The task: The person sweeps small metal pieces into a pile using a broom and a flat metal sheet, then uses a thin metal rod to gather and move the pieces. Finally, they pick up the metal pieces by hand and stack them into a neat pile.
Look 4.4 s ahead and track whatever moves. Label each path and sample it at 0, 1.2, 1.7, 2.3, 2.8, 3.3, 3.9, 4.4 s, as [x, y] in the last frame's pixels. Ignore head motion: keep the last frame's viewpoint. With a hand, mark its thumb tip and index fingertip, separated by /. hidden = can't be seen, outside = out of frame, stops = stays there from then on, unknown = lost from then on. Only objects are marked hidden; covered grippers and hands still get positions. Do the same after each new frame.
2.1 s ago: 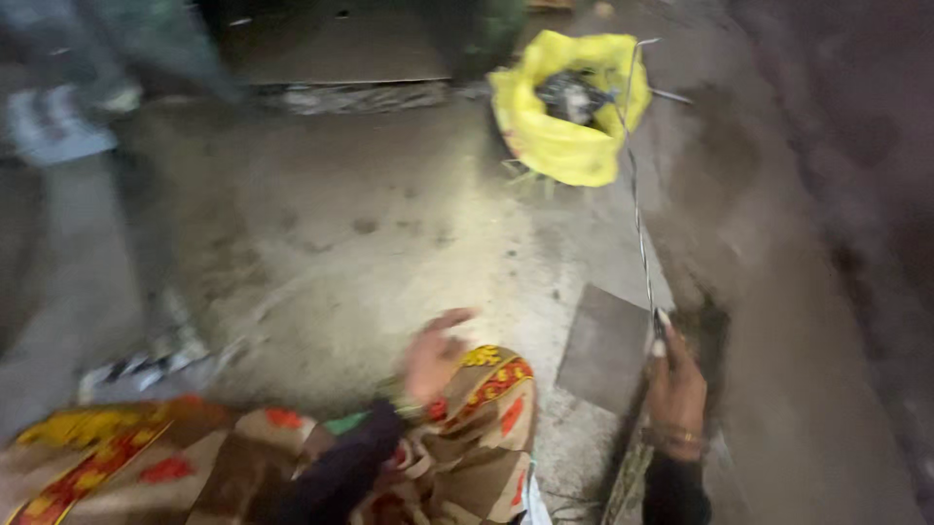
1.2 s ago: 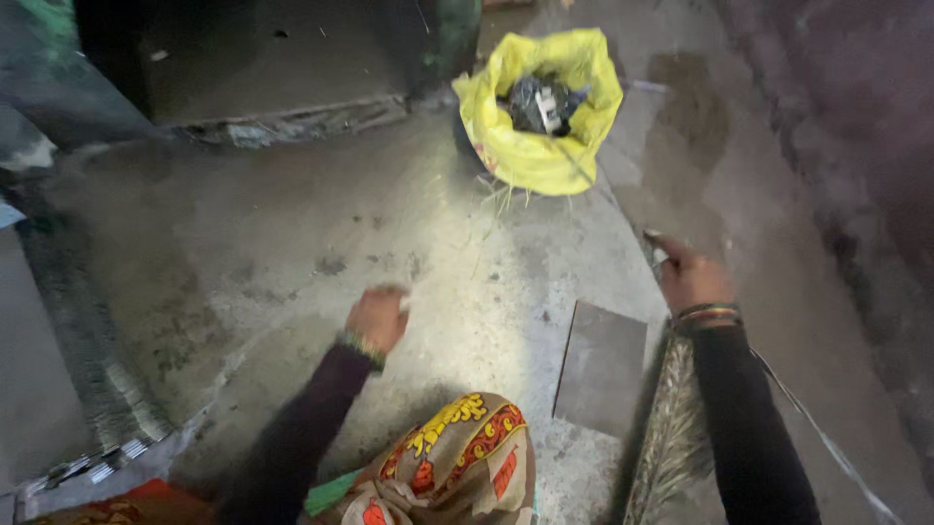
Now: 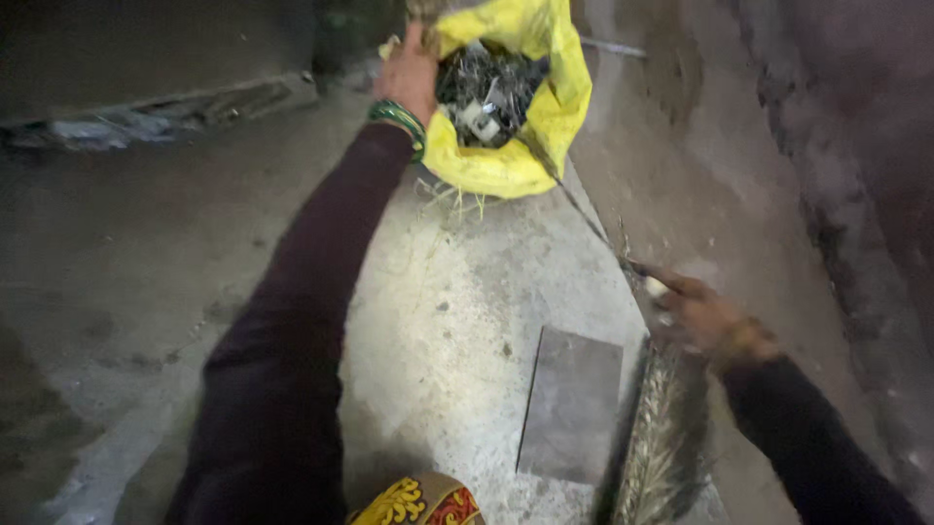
thin hooked metal rod: [576, 204] [512, 229] [531, 224] [528, 253] [129, 455] [257, 464] [163, 327] [133, 308]
yellow sack of metal scrap: [496, 95] [481, 114] stops
left hand: [413, 81]/[429, 31] outside outside outside [258, 519]/[292, 483] [267, 439]/[279, 417] [182, 515]/[170, 490] [172, 518]/[147, 475]
right hand: [656, 299]/[635, 278] [568, 328]/[555, 305] [584, 325]/[576, 307] [557, 339]/[548, 315] outside outside outside/[295, 487] [94, 110]/[99, 89]

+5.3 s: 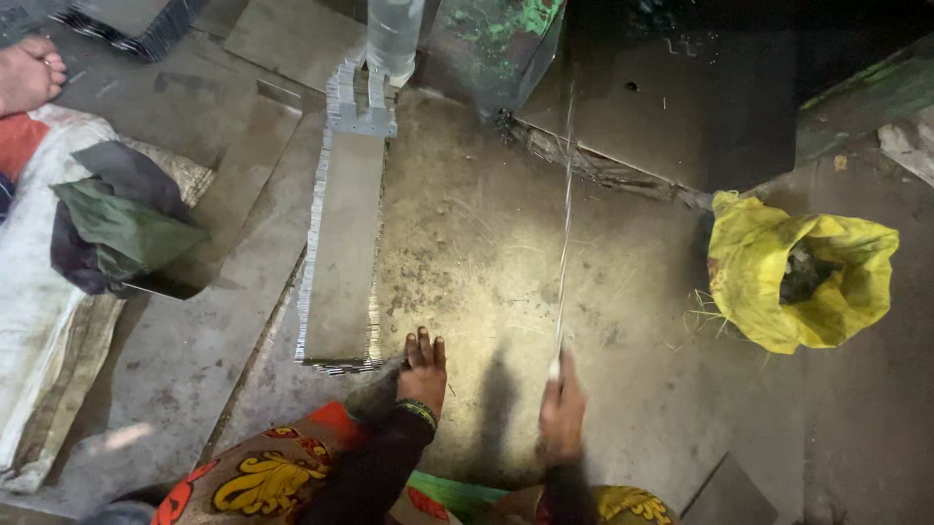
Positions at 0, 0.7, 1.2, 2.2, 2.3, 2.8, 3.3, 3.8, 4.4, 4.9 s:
thin hooked metal rod: [568, 211] [576, 192] [582, 181] [580, 218] [562, 262] [580, 261] [599, 260] [620, 260] [664, 260] [667, 312]
pile of loose notched metal pieces: hidden [525, 264] [525, 264] [520, 264] [520, 267] [543, 259] [545, 241] [554, 260] [555, 268] [563, 267]
right hand: [558, 367]/[567, 346] [663, 27]/[664, 30] [561, 348]/[573, 321] [545, 389]/[558, 366] [528, 433]/[544, 405] [656, 47]/[666, 37] [620, 45]/[633, 10] [627, 432]/[635, 400] [647, 436]/[655, 395] [636, 469]/[649, 434]

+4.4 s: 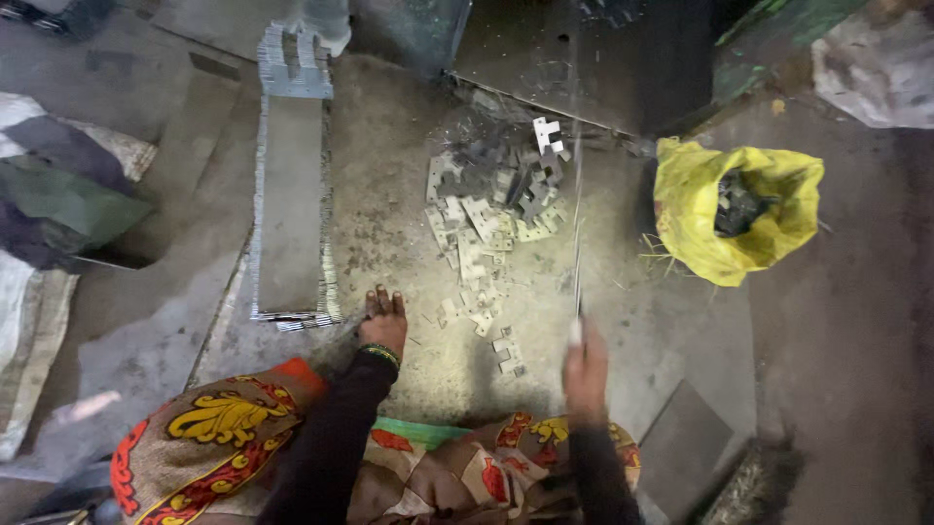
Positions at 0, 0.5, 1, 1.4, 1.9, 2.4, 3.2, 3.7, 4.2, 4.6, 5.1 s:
thin hooked metal rod: [578, 190] [585, 236] [564, 175] [533, 148] [575, 218] [570, 289] [543, 115] [559, 56] [549, 99] [541, 135] [530, 181]
pile of loose notched metal pieces: [489, 211] [495, 209] [493, 198] [498, 206] [502, 207] [498, 203] [499, 181] [492, 187] [492, 187] [492, 187] [507, 204]
right hand: [575, 350]/[582, 315] [565, 379]/[576, 348] [551, 318]/[562, 289] [520, 295]/[528, 267] [539, 403]/[547, 380] [542, 433]/[549, 405] [520, 232]/[534, 208] [545, 103]/[551, 96] outside [542, 2]/outside [524, 326]/[531, 300]

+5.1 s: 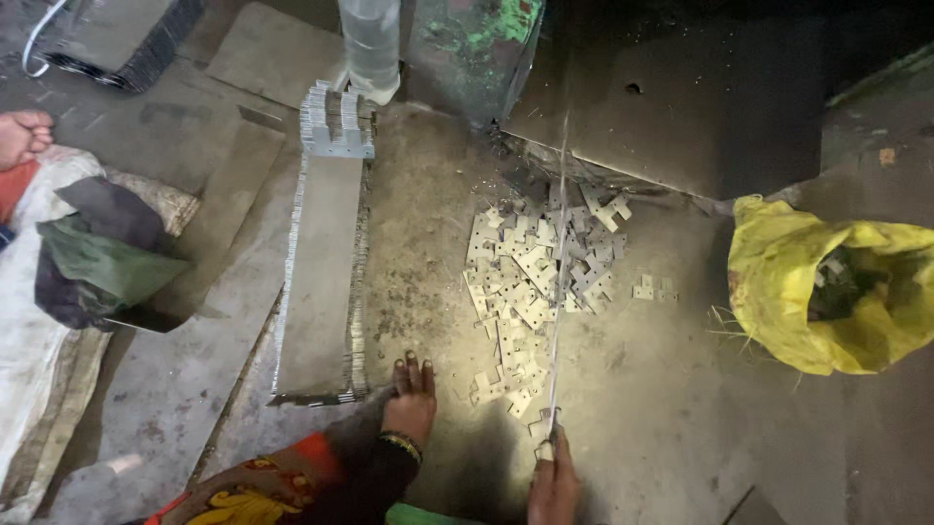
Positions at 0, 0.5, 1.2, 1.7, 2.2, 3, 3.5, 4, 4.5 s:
thin hooked metal rod: [562, 262] [623, 3] [567, 137] [598, 406] [642, 393] [579, 361] [550, 409] [605, 500] [670, 315]
pile of loose notched metal pieces: [536, 277] [526, 263] [521, 270] [536, 286] [532, 290] [530, 276] [528, 263] [547, 297] [547, 297]
left hand: [413, 392]/[422, 359] [416, 383]/[420, 352] [417, 377]/[420, 350] [416, 385]/[422, 357] [441, 517]/[447, 485] [455, 478]/[455, 457] [448, 465]/[447, 443] outside/[471, 497] [475, 466]/[469, 440]
right hand: [549, 434]/[559, 401] [610, 87]/[617, 74] [554, 261]/[563, 231] outside/[599, 505] outside outside/[580, 494] outside outside [609, 391]/[623, 391]

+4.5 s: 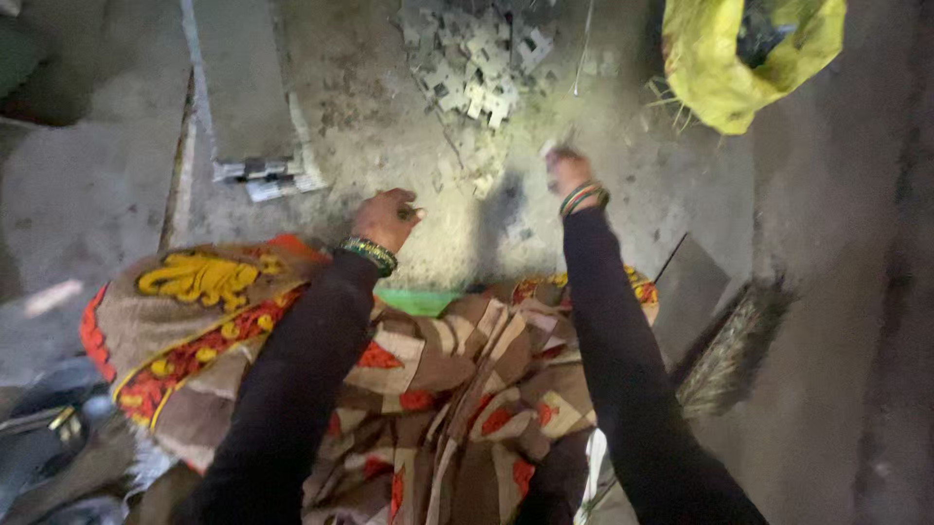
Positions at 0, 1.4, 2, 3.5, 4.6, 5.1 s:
pile of loose notched metal pieces: [479, 58] [479, 58] [479, 58] hidden [505, 93] [505, 93]
small stack of notched metal pieces: hidden [393, 188] [403, 180] [394, 165] [392, 191] [401, 191]
left hand: [430, 212]/[421, 194] [395, 162]/[411, 168] [384, 145]/[401, 157] [398, 137]/[418, 151] [360, 142]/[411, 162] [376, 144]/[413, 163]
right hand: [552, 137]/[565, 141] [495, 107]/[503, 71] [459, 104]/[476, 61] unknown

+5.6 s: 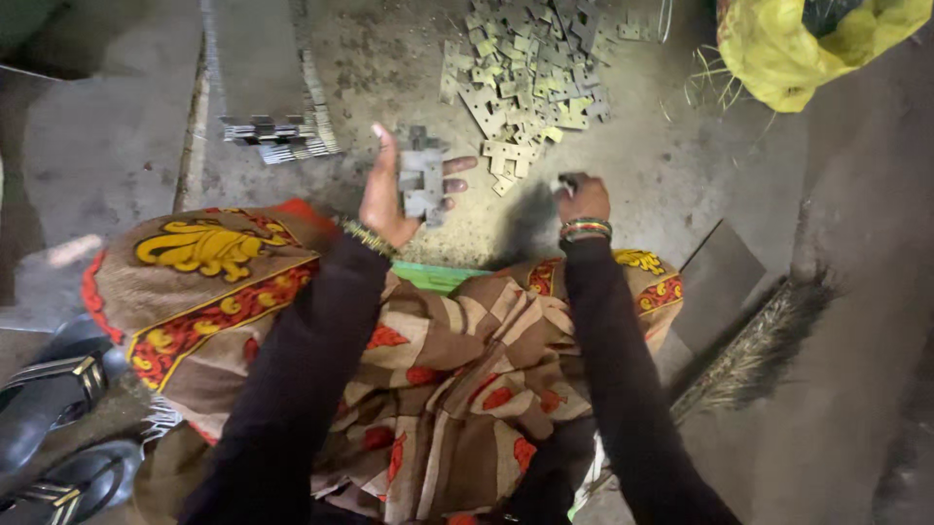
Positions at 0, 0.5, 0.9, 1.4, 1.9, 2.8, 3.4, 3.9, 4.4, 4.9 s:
small stack of notched metal pieces: [422, 176] [427, 196] [433, 178] [422, 157] [422, 165] [460, 171] [450, 165] [436, 164] [416, 146] [417, 157]
left hand: [372, 128]/[450, 146] [414, 147]/[446, 170] [408, 138]/[448, 153] [394, 129]/[433, 134] [411, 131]/[437, 144] [444, 131]/[482, 155] [441, 132]/[471, 147] [445, 161]/[460, 151] [423, 140]/[432, 138] [411, 129]/[427, 129]
right hand: [561, 189]/[566, 174] [517, 181]/[528, 162] [488, 125]/[497, 95] [504, 127]/[515, 99] [506, 141]/[502, 133] [566, 94]/[582, 71] [535, 128]/[528, 120] [568, 138]/[574, 126] [466, 183]/[485, 162] [463, 148]/[461, 133]

